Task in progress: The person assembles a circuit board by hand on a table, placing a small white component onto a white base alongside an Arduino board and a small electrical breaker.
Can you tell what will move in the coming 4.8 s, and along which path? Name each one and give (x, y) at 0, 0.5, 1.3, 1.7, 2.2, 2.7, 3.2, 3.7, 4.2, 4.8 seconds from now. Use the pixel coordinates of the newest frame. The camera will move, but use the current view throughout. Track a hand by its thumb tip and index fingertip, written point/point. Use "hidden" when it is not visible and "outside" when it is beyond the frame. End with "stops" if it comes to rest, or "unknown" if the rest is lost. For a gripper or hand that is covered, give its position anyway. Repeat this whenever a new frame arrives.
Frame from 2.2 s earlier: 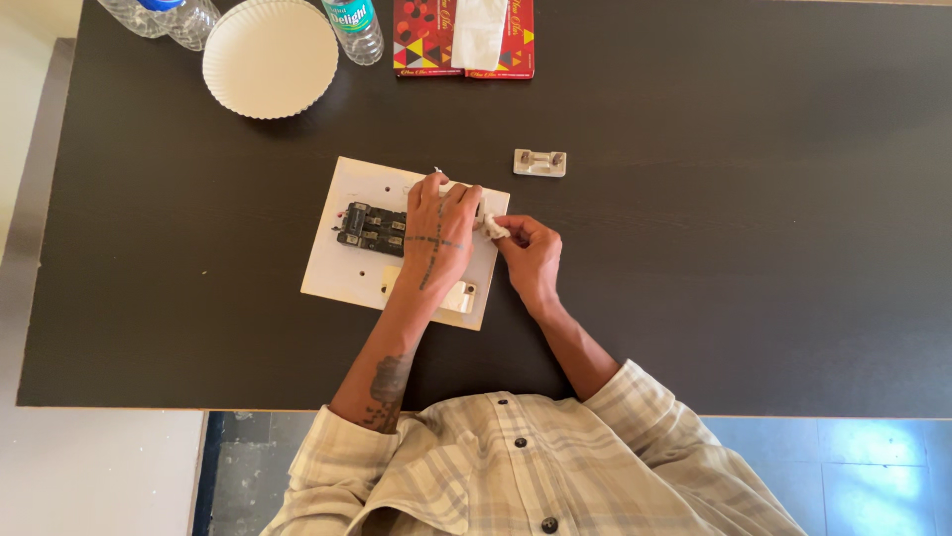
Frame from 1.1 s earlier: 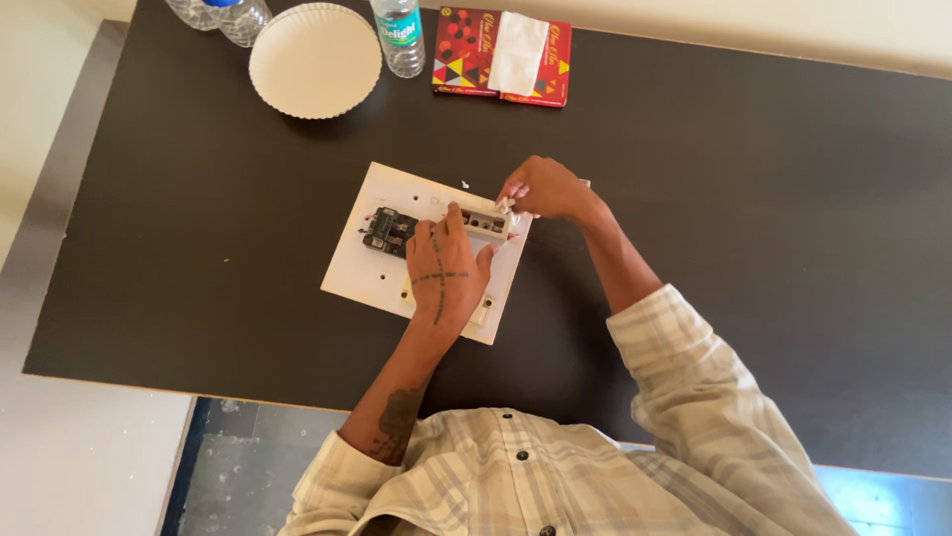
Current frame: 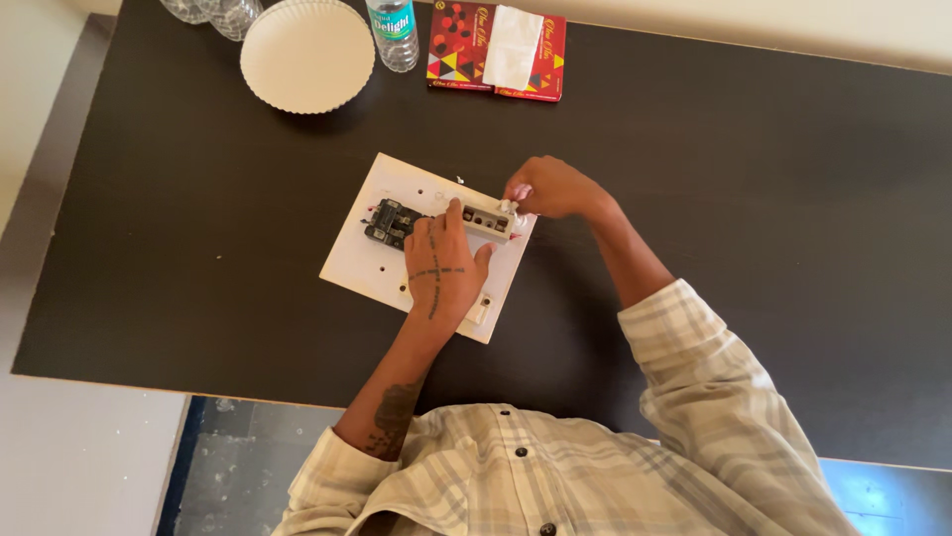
crumpled white tissue: (510, 208) (475, 195) (474, 183) (469, 183) (465, 180) (460, 182) (493, 166) (538, 218) (531, 229) (533, 233)
left hand: (490, 251)/(455, 202) (489, 249)/(455, 200) (491, 255)/(469, 210) (490, 257)/(464, 211) (493, 257)/(468, 213) (492, 258)/(466, 213) (492, 257)/(468, 210) stops
right hand: (521, 211)/(506, 201) (490, 201)/(477, 192) (465, 166)/(460, 157) (461, 163)/(455, 157) (477, 192)/(455, 176) (459, 184)/(456, 184) (496, 162)/(495, 153) (530, 221)/(526, 208) (534, 235)/(532, 195) (529, 234)/(528, 211)

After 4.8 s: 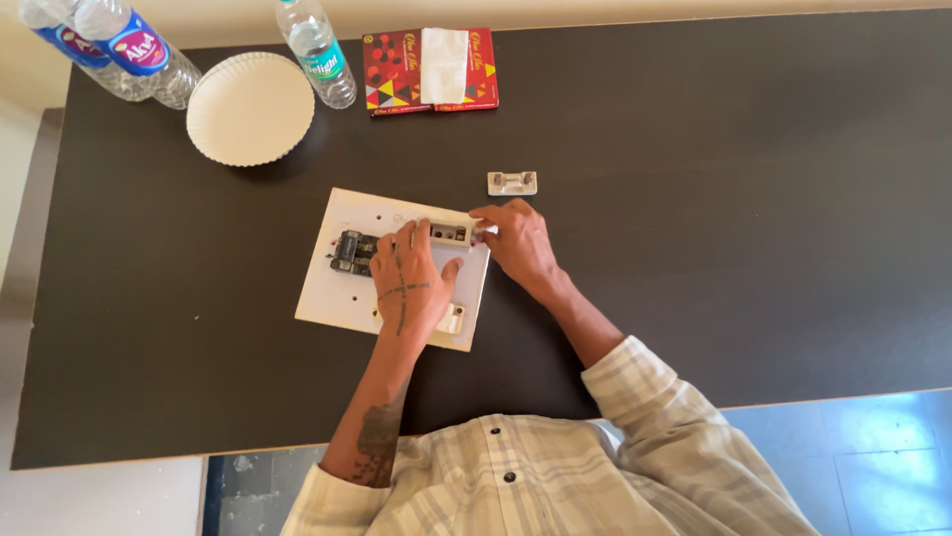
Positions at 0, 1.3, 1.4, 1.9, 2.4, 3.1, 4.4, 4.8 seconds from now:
crumpled white tissue: (485, 231) hidden hidden (456, 221) (432, 220) (401, 218) (474, 242) (475, 242)
left hand: (456, 265)/(423, 221) (447, 264)/(402, 217) (446, 263)/(403, 217) (444, 266)/(403, 221) (442, 268)/(407, 228) (439, 266)/(407, 231) (437, 255)/(417, 228) (437, 256)/(417, 230)
right hand: (482, 233)/(476, 211) (436, 213)/(424, 215) (457, 223)/(450, 221) (458, 222)/(453, 218) (358, 196)/(357, 199) (406, 209)/(402, 212) (480, 239)/(472, 234) (480, 239)/(470, 236)

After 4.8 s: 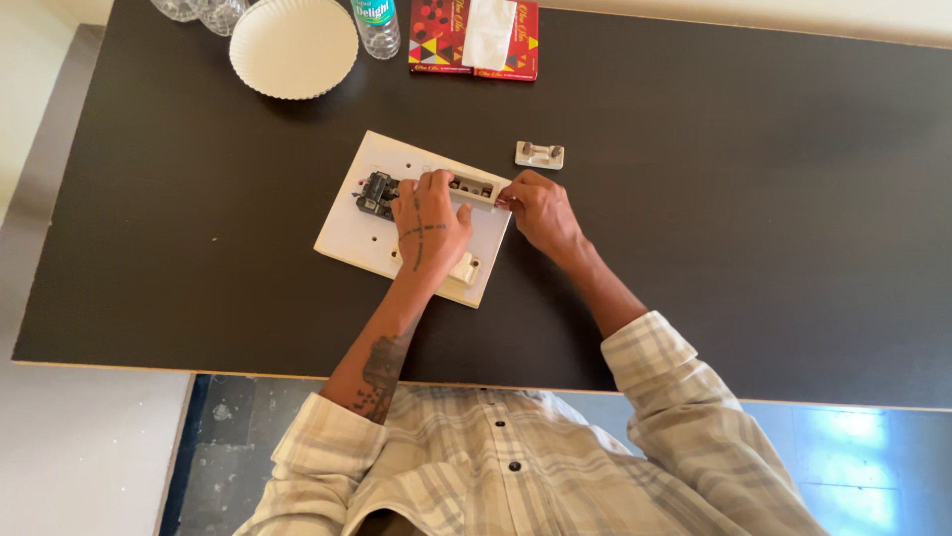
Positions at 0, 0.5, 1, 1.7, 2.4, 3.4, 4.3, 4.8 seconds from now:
right hand: (509, 201)/(500, 196) (503, 209)/(504, 205) (504, 198)/(506, 191) (502, 203)/(510, 202) (516, 188)/(514, 182) (503, 196)/(507, 164) (497, 203)/(513, 184) (513, 193)/(510, 185)

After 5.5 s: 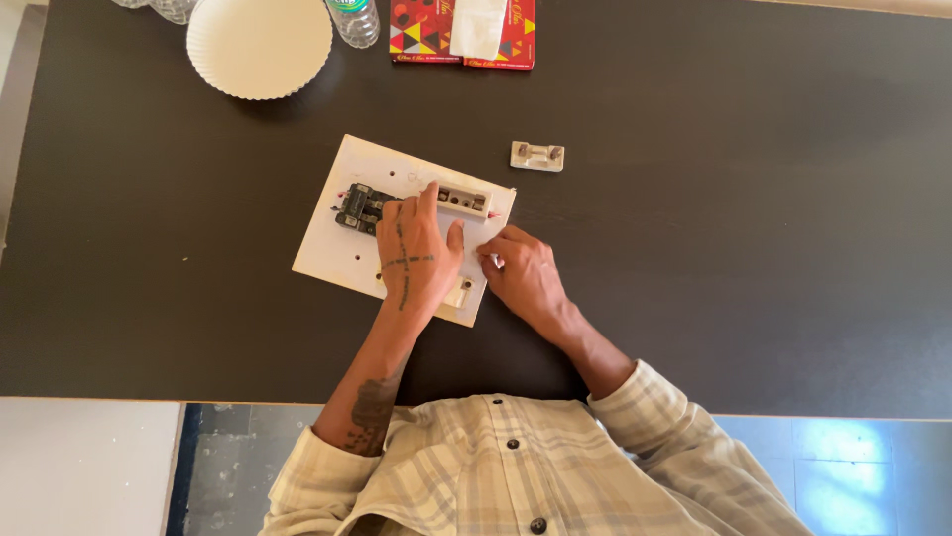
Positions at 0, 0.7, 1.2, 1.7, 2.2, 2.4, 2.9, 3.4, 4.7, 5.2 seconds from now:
white board with switch, fuse holder and breaker: (405, 228) (406, 229) (404, 224) (409, 221) (412, 215) (413, 212) (440, 211) (431, 199) (419, 197) (424, 208)
crumpled white tissue: (492, 259) hidden hidden hidden hidden hidden hidden hidden (531, 230) (495, 239)
left hand: (459, 225)/(433, 182) (454, 219)/(441, 198) (451, 206)/(442, 208) (433, 187)/(426, 196) (407, 206)/(411, 201) (415, 233)/(410, 221) (397, 241)/(388, 219) (376, 232)/(382, 224) (408, 255)/(395, 223) (437, 276)/(394, 226)
right hand: (486, 257)/(484, 250) (495, 246)/(487, 239) (483, 266)/(480, 261) (481, 276)/(478, 271) (478, 290)/(476, 288) (478, 292)/(478, 289) (468, 283)/(468, 278) (431, 266)/(424, 257) (540, 227)/(541, 219) (510, 241)/(495, 230)

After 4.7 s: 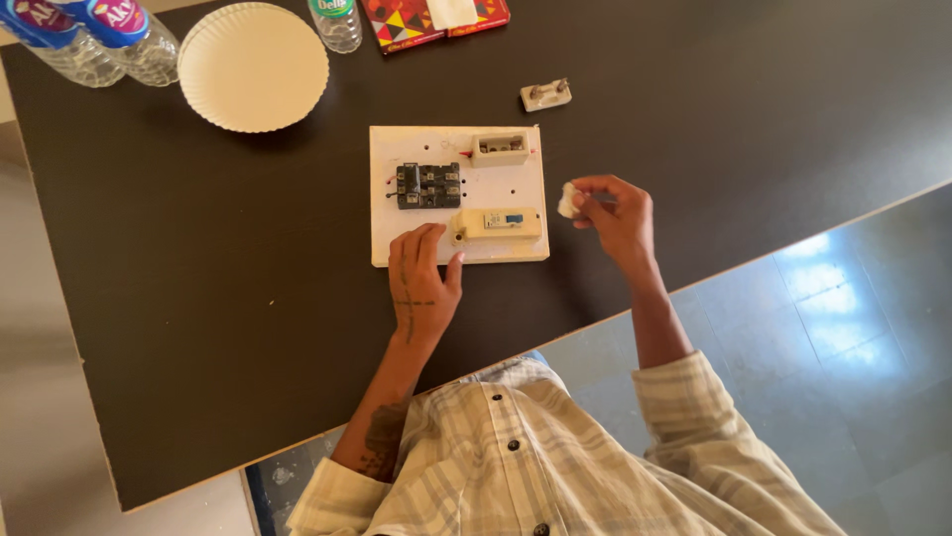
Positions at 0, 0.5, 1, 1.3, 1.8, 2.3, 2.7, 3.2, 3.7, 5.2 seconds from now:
white board with switch, fuse holder and breaker: (458, 194) (463, 204) (471, 206) (474, 211) (480, 208) (480, 212) (478, 211) (473, 210) stops
crumpled white tissue: (568, 201) (536, 218) (535, 238) (530, 258) hidden hidden hidden hidden hidden hidden
left hand: (459, 254)/(442, 226) (490, 268)/(439, 228) (554, 282)/(456, 239) (531, 282)/(451, 232) (485, 300)/(444, 211) stops
right hand: (578, 196)/(575, 188) (551, 217)/(535, 209) (533, 240)/(529, 233) (531, 256)/(524, 248) (514, 284)/(501, 279) (474, 228)/(461, 222) (494, 246)/(480, 247) (506, 252)/(492, 252) (505, 249)/(498, 250) (505, 253)/(503, 251)

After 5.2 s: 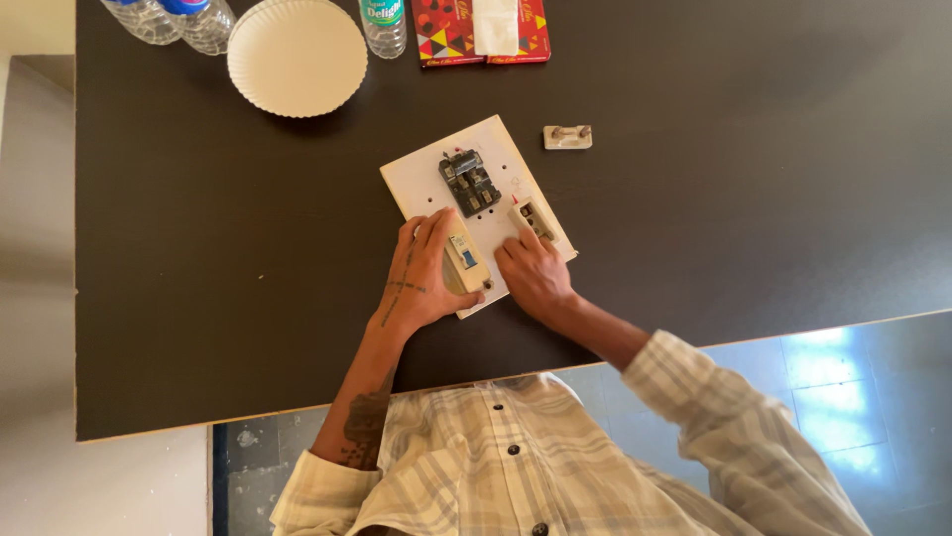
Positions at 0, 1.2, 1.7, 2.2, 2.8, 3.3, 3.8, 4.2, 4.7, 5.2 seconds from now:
crumpled white tissue: hidden hidden hidden hidden hidden hidden (514, 286) (567, 275) (535, 273) (533, 231)
left hand: (477, 298)/(451, 209) (479, 300)/(454, 211) (479, 296)/(451, 211) (480, 299)/(452, 212) (483, 302)/(454, 215) (482, 301)/(452, 212) (481, 303)/(459, 213) (443, 300)/(440, 203) (530, 263)/(495, 223) (536, 256)/(502, 225)
right hand: (507, 263)/(506, 260) (505, 225)/(506, 221) (513, 245)/(514, 240) (528, 264)/(523, 255) (493, 220)/(487, 220) (505, 269)/(492, 267) (533, 294)/(517, 289) (573, 279)/(574, 272) (542, 279)/(537, 266) (535, 228)/(530, 224)

